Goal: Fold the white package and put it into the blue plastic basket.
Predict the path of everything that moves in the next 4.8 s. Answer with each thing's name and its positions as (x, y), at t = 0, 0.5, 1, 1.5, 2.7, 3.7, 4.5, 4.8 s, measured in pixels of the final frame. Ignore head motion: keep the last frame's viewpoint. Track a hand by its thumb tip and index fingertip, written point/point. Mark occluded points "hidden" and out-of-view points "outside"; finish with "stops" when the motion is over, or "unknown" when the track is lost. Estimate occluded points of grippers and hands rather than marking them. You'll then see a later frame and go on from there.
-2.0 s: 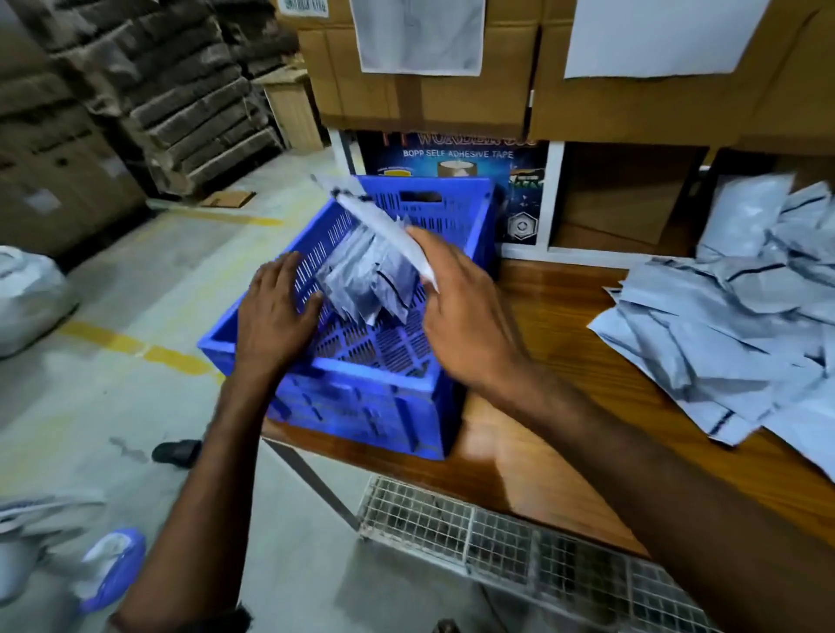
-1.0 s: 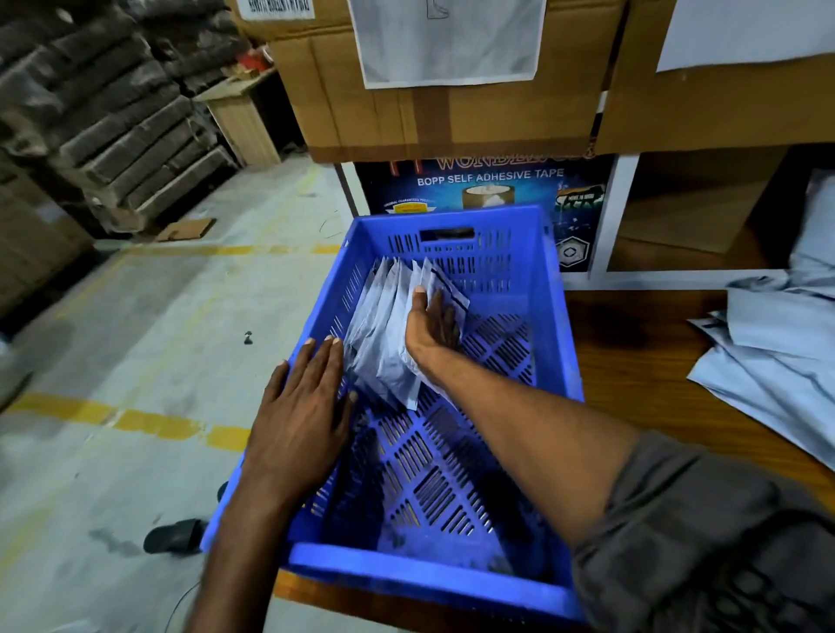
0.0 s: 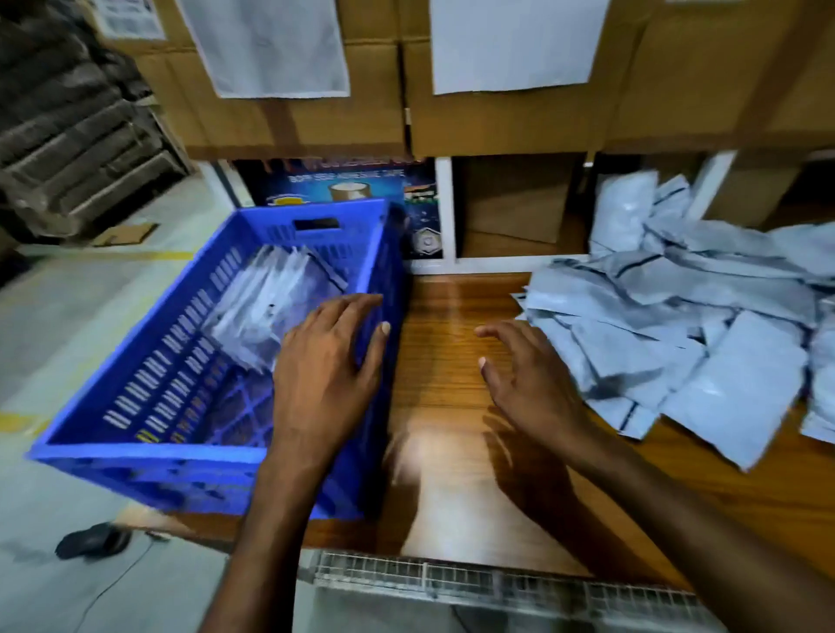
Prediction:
white plastic package: (711, 239) (711, 239) (709, 244) (671, 274) (536, 464) (550, 525) (549, 491) (538, 486)
left hand: (382, 325)/(377, 300) (578, 439)/(560, 410) (577, 433)/(549, 397) (544, 418)/(559, 403) (498, 467)/(491, 427) (495, 580)/(508, 513) (513, 500)/(499, 456) (507, 498)/(491, 453)
right hand: (483, 361)/(478, 333) (677, 331)/(675, 312) (682, 230)/(718, 214) (657, 326)/(645, 301) (542, 462)/(537, 422) (625, 603)/(586, 521) (534, 491)/(537, 447) (543, 495)/(559, 443)

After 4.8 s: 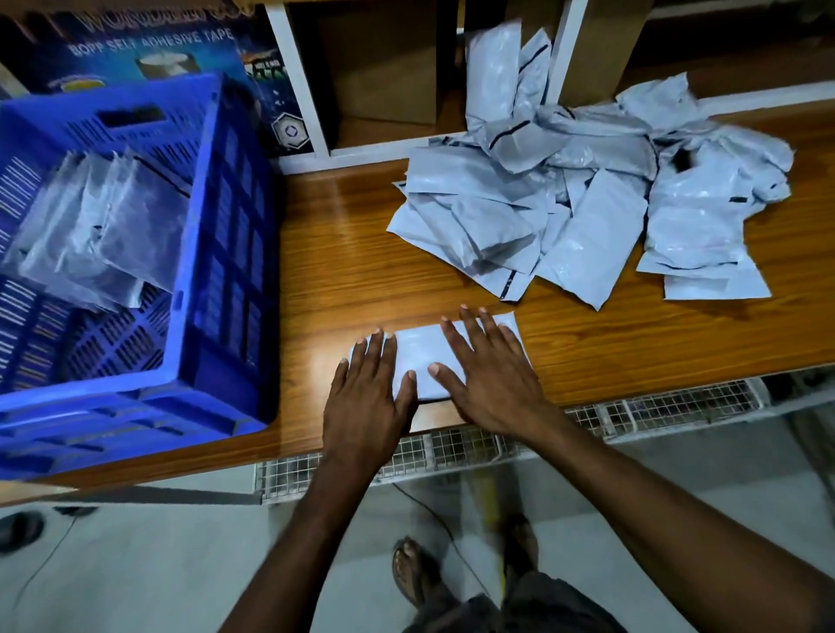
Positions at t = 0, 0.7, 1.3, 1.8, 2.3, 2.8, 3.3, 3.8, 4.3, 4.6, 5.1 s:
white plastic package: (433, 359) (449, 368) (341, 338) outside (158, 223) (163, 221) (155, 220) stops
white plastic package: (518, 141) (518, 141) (518, 141) (518, 141) (518, 141) (518, 141) (518, 141) (518, 141) (518, 141) (503, 145) (468, 157)
left hand: (406, 375)/(388, 340) (351, 395)/(346, 369) (146, 364)/(144, 344) outside outside outside outside (215, 214)/(219, 195) (453, 311)/(417, 280) (451, 309)/(414, 280) (431, 322)/(412, 294)
right hand: (437, 365)/(449, 317) (433, 436)/(419, 353) (403, 381)/(375, 311) outside/(11, 161) (109, 184)/(164, 187) (119, 183)/(158, 183) (114, 133)/(101, 123) (346, 246)/(337, 221) (510, 154)/(517, 138) (474, 144)/(490, 111) (484, 167)/(463, 127)

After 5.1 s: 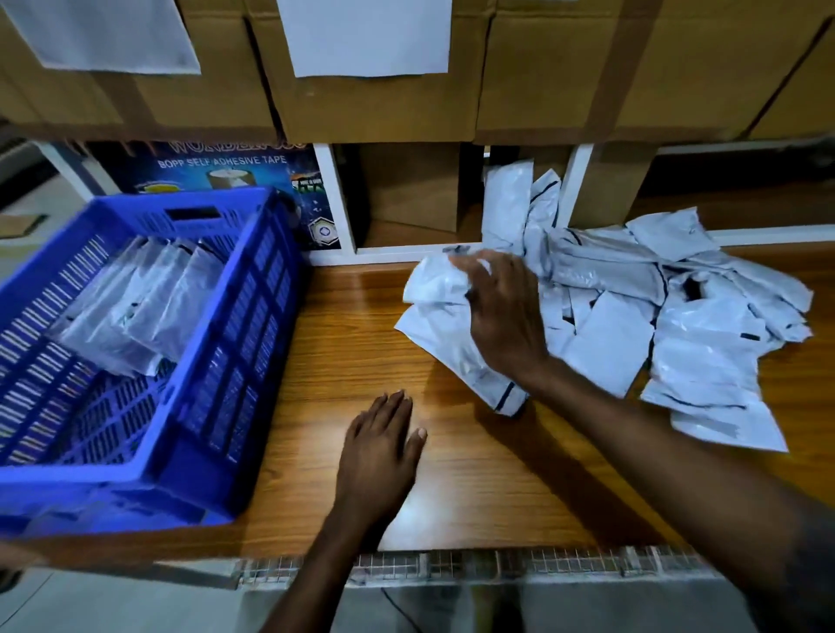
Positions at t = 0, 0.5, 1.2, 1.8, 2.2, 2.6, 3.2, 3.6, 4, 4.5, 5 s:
white plastic package: (467, 278) (407, 453) (418, 453) (420, 465) (408, 506) (416, 471) (414, 464) (404, 473) (418, 505) (288, 397) (90, 239)
left hand: (420, 429)/(407, 396) (343, 428)/(349, 401) (400, 471)/(394, 424) (408, 517)/(389, 442) (352, 533)/(368, 512) (363, 444)/(354, 409) (396, 483)/(381, 435) (355, 498)/(332, 442) (293, 499)/(295, 463) (129, 439)/(129, 421) (19, 339)/(34, 299)
right hand: (479, 291)/(461, 256) (413, 447)/(418, 405) (425, 461)/(429, 412) (429, 529)/(448, 445) (476, 548)/(448, 511) (449, 448)/(454, 401) (423, 481)/(439, 429) (419, 496)/(437, 428) (410, 567)/(407, 479) (331, 445)/(302, 380) (94, 266)/(101, 262)

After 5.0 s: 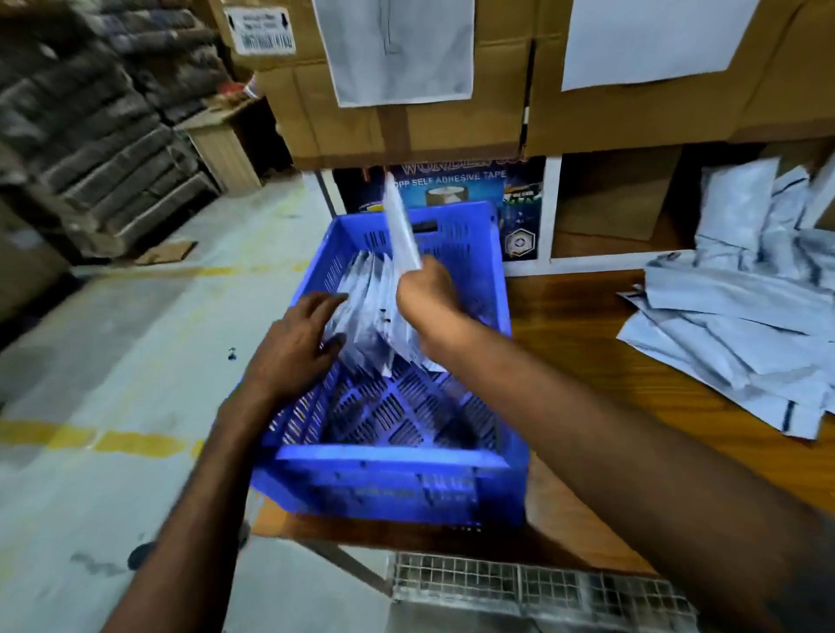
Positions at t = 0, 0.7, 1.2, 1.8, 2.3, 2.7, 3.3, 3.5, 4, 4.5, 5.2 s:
white plastic package: (407, 248) (420, 304) (426, 305) (432, 309) stops
white plastic package: (737, 298) (737, 298) (737, 298) (737, 298) (737, 298) (717, 294) (728, 279) (735, 288) (708, 456) (733, 390) (711, 491)
white plastic package: hidden hidden hidden hidden hidden hidden hidden hidden hidden (657, 353) (629, 372)
left hand: (339, 336)/(341, 303) (345, 337)/(353, 322) (347, 340)/(355, 333) (357, 335)/(360, 324) (620, 320)/(615, 302) (723, 436)/(677, 393) (709, 436)/(656, 397) (684, 450)/(653, 406) (575, 466)/(570, 444) (579, 467)/(572, 434) (578, 458)/(572, 430)
right hand: (410, 271)/(404, 269) (414, 301)/(432, 297) (419, 284)/(436, 284) (442, 258)/(434, 255) (658, 352)/(656, 334) (757, 303)/(760, 280) (776, 271)/(753, 254) (823, 285)/(796, 259) (747, 472)/(722, 432) (778, 399)/(766, 369) (743, 526)/(693, 471)

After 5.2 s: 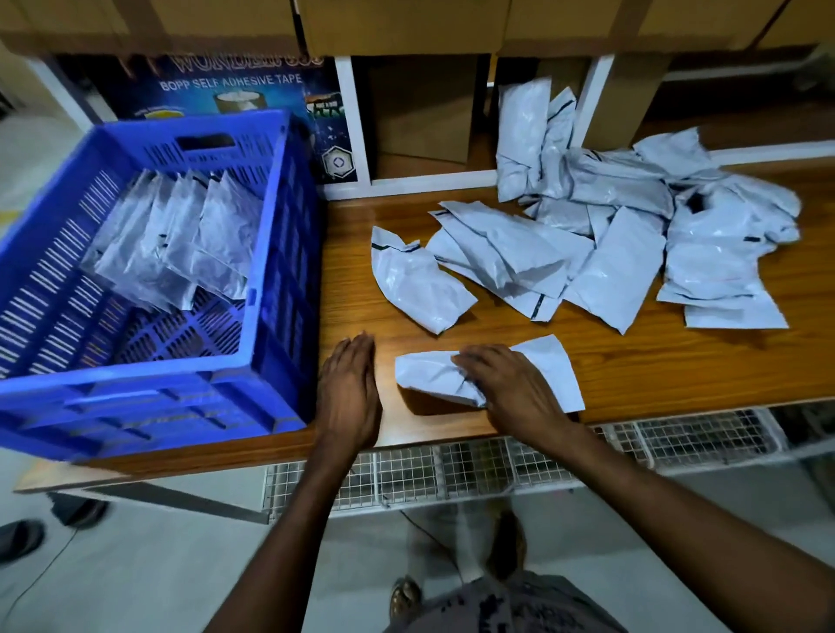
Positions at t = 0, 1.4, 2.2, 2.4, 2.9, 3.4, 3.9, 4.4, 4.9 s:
white plastic package: (489, 375) (495, 381) (502, 369) (499, 371) (498, 371) (508, 380) (506, 388) (505, 391) (515, 398)
left hand: (365, 361)/(368, 338) (476, 413)/(446, 353) (442, 353)/(423, 325) (474, 369)/(458, 334) (488, 386)/(456, 341) (485, 451)/(454, 378) (442, 362)/(435, 339) (478, 402)/(458, 360) (412, 393)/(402, 364)
right hand: (494, 395)/(460, 358) (525, 383)/(542, 329) (573, 345)/(566, 318) (527, 361)/(523, 329) (529, 382)/(543, 336) (517, 447)/(523, 371) (574, 366)/(548, 340) (513, 402)/(526, 357) (483, 441)/(478, 360)

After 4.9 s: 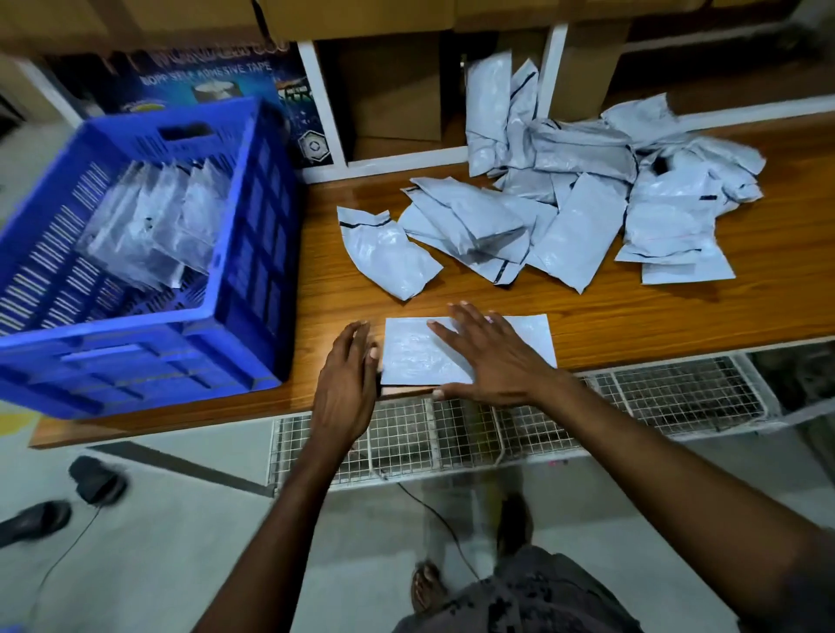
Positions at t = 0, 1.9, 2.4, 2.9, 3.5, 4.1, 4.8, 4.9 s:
white plastic package: (467, 350) (224, 184) (225, 208) (213, 211) stops
left hand: (373, 348)/(367, 325) (74, 275)/(20, 226) (58, 270)/(28, 230) (57, 268)/(25, 229) (80, 237)/(88, 232) (409, 287)/(408, 286) (333, 319)/(324, 306) (322, 327)/(327, 312)
right hand: (437, 388)/(435, 317) (204, 168)/(246, 176) (214, 198)/(235, 188) (198, 195)/(213, 171) (213, 161)/(206, 160) (462, 217)/(458, 206) (384, 276)/(359, 250) (388, 268)/(366, 246)

